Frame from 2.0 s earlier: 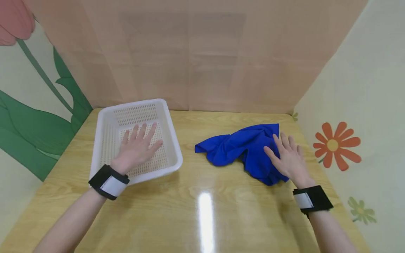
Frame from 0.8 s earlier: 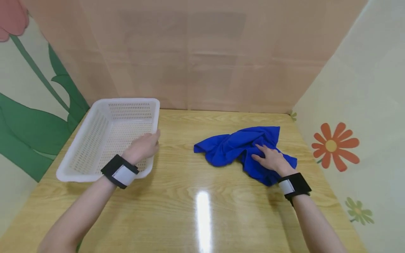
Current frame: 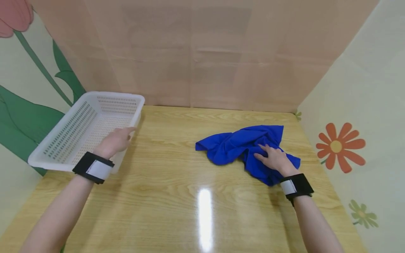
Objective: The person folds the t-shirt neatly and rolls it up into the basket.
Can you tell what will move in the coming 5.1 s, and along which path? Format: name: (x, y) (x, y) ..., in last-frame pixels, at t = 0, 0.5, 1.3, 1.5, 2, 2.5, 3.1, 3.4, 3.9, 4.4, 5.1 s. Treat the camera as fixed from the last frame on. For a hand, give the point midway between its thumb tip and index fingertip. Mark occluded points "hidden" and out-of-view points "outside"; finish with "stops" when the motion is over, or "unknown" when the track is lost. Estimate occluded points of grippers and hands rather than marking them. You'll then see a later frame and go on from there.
blue t-shirt: (248, 148) (248, 148) (248, 148) (242, 150) (225, 153) (227, 155) (224, 148) (219, 134) (214, 135) (210, 138) (211, 140)
left hand: (143, 133) (138, 128) (181, 137) (203, 151) (194, 144) (203, 162) (186, 135) (173, 114) (172, 93) (195, 144) (183, 132)
right hand: (267, 149) (267, 149) (268, 151) (263, 153) (256, 143) (261, 148) (275, 134) (281, 122) (264, 131) (226, 149) (250, 128)

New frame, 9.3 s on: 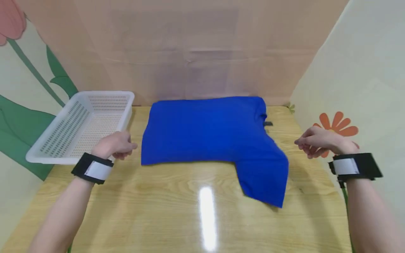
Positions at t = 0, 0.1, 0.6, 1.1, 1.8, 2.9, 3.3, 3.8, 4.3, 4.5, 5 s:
blue t-shirt: hidden (215, 143) (214, 152) (214, 157) stops

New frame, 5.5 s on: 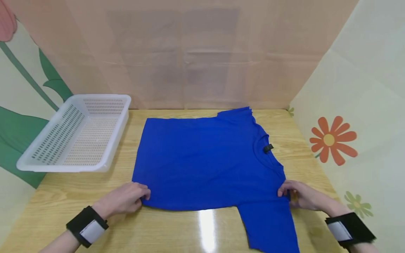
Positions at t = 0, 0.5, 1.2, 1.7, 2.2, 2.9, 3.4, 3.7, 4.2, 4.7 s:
blue t-shirt: (213, 165) (213, 168) (213, 168) (213, 169) (212, 164) (209, 157) (209, 154) stops
left hand: (152, 200) (155, 200) (151, 207) (144, 215) (137, 202) (143, 175) (145, 167) (145, 165) (151, 160) (160, 178)
right hand: (293, 201) (291, 199) (294, 198) (296, 198) (299, 186) (291, 165) (284, 156) (282, 156) (283, 155) (289, 180)

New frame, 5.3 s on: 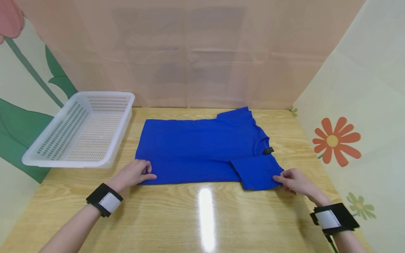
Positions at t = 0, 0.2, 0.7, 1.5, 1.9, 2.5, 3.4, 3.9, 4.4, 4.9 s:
blue t-shirt: (211, 152) (210, 152) (210, 151) (210, 151) (210, 151) (210, 152) (219, 157) (219, 160) (219, 162) (217, 163)
left hand: (163, 176) (163, 176) (163, 176) (163, 176) (163, 176) (163, 176) (168, 179) (169, 185) (168, 184) (164, 138)
right hand: (288, 183) (281, 170) (271, 140) (288, 155) (290, 170) (291, 171) (299, 177) (303, 185) (303, 185) (289, 150)

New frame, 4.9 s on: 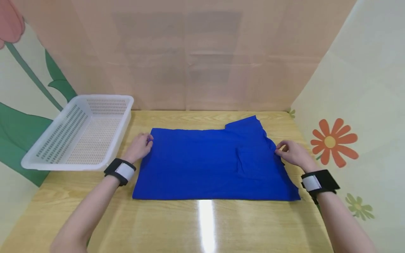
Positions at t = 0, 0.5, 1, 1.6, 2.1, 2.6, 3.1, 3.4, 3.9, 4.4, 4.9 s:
left hand: (163, 140) (166, 134) (167, 132) (166, 130) (166, 131) (167, 129) (163, 129) (161, 128) (159, 126) (158, 129) (157, 141)
right hand: (287, 151) (277, 137) (273, 133) (273, 131) (273, 128) (274, 129) (275, 127) (276, 124) (277, 122) (279, 127) (281, 136)

